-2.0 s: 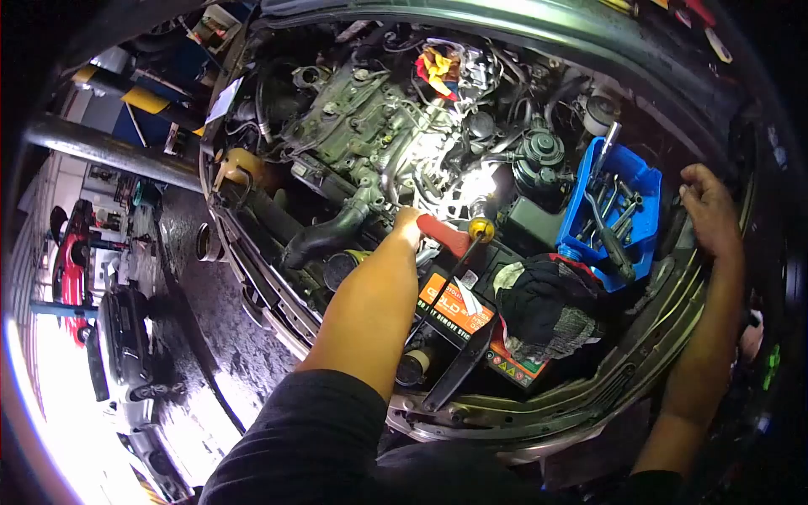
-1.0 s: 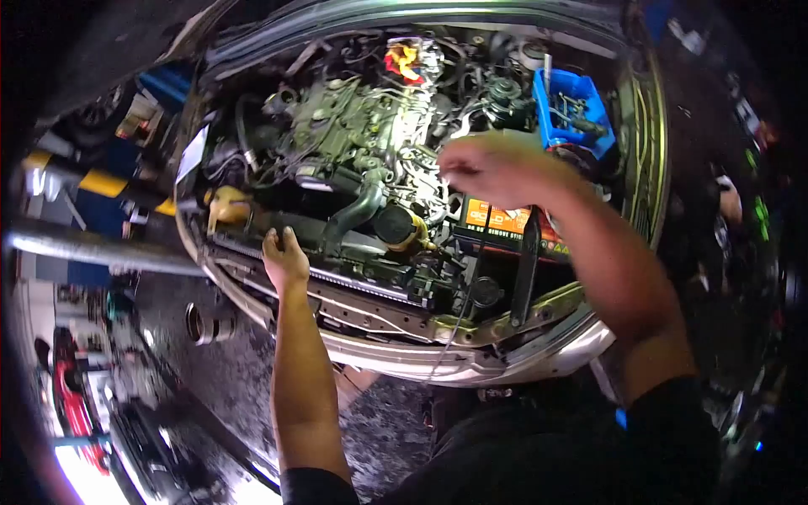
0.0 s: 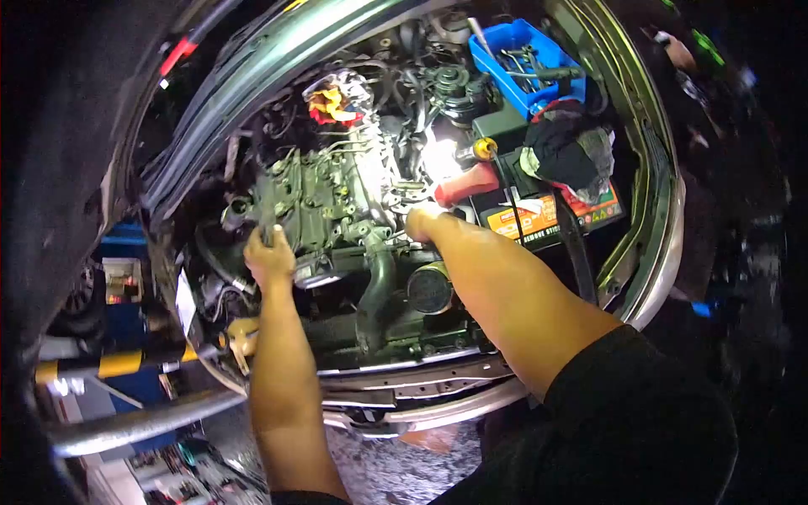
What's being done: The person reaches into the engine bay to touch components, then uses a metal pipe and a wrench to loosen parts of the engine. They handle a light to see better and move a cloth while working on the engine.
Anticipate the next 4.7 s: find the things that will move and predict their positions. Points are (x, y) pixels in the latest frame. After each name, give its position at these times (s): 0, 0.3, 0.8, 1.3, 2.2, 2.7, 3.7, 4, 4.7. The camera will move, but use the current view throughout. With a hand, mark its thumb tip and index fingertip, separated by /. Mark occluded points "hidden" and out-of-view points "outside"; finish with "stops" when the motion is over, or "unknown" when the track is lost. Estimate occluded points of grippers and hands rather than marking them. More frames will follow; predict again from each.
steel combination wrench: (266, 215) (281, 186) (285, 181) stops
left hand: (279, 225)/(259, 227) (289, 187)/(263, 190) (286, 186)/(275, 187) (287, 188)/(279, 189) stops
right hand: (418, 235)/(418, 233) (408, 229)/(409, 230) (399, 232)/(400, 231) (406, 232)/(408, 231) (409, 232)/(412, 231) (408, 230)/(412, 229) (422, 220)/(429, 218) (422, 213)/(429, 212) (417, 204)/(425, 202)

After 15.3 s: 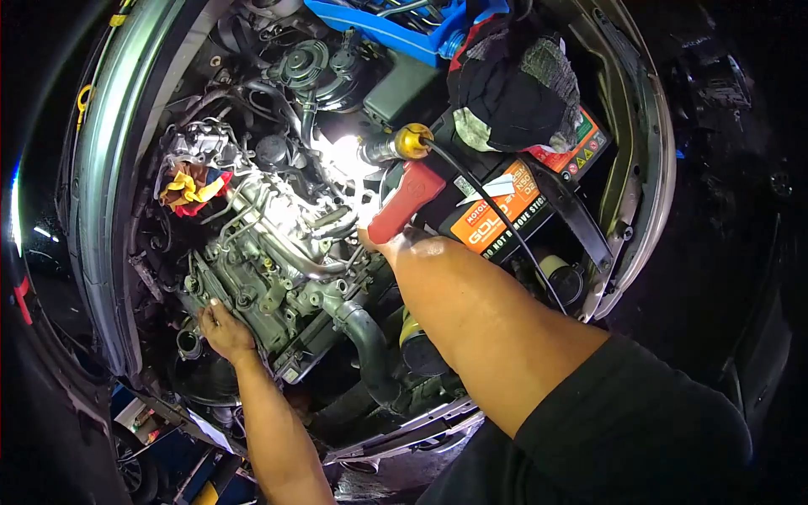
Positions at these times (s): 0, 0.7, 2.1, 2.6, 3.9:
steel combination wrench: (208, 285) (210, 285) (211, 285) (210, 287) (507, 152)
left hand: (214, 300)/(214, 305) (215, 299)/(214, 305) (218, 298)/(214, 301) (229, 298)/(212, 299) (519, 446)/(493, 438)

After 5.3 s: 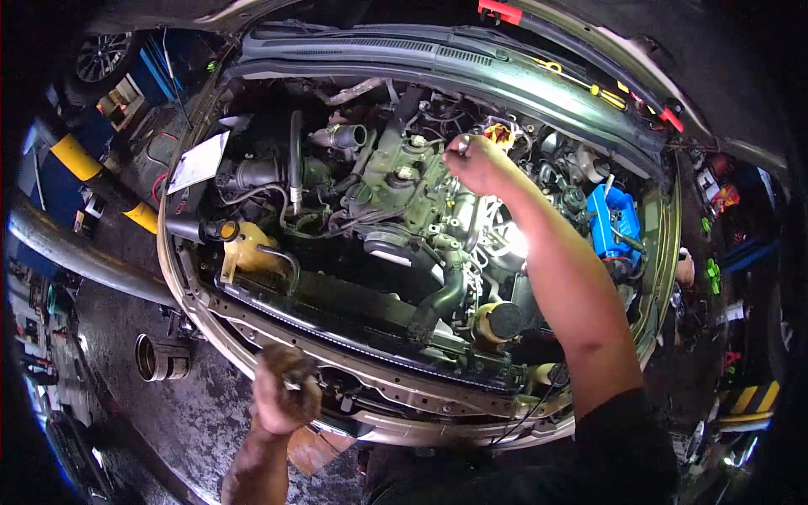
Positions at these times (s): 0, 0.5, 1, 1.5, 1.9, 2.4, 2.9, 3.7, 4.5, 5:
metal pipe: (294, 383) (244, 343) (280, 261) (373, 174) (403, 162) (411, 160) (415, 147) (444, 177) (391, 330) (409, 309)
steel combination wrench: (461, 146) (427, 203) (404, 187) (416, 184) hidden hidden hidden hidden (492, 182) (422, 211)
left hand: (307, 381)/(288, 354) (218, 368)/(186, 338) (256, 274)/(209, 243) (339, 161)/(335, 139) (390, 132)/(386, 123) (398, 110)/(397, 130) (407, 94)/(406, 111) (421, 145)/(416, 134) (396, 309)/(403, 279) (402, 316)/(405, 275)
right hand: (445, 158)/(454, 160) (425, 206)/(424, 195) (406, 196)/(410, 188) (409, 198)/(411, 186) (411, 201)/(410, 185) (409, 194)/(403, 190) (411, 192)/(405, 187) (427, 197)/(424, 184) (483, 177)/(479, 174) (420, 229)/(416, 214)

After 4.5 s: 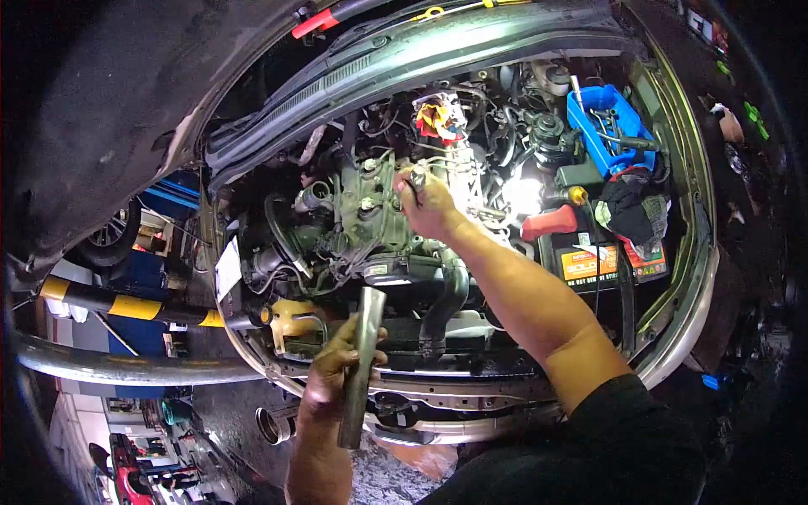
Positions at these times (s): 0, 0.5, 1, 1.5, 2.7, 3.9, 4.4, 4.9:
metal pipe: (361, 366) (353, 352) (352, 326) (342, 325) (280, 166) hidden hidden (321, 146)
steel combination wrench: (414, 184) (378, 240) (386, 231) (360, 225) hidden hidden hidden hidden
left hand: (353, 351)/(365, 318) (334, 365)/(353, 320) (333, 319)/(353, 289) (319, 324)/(340, 291) (231, 137)/(306, 149) unknown
right hand: (401, 186)/(398, 185) (384, 257)/(375, 245) (383, 256)/(377, 245) (366, 242)/(360, 230) (352, 195)/(357, 190) unknown

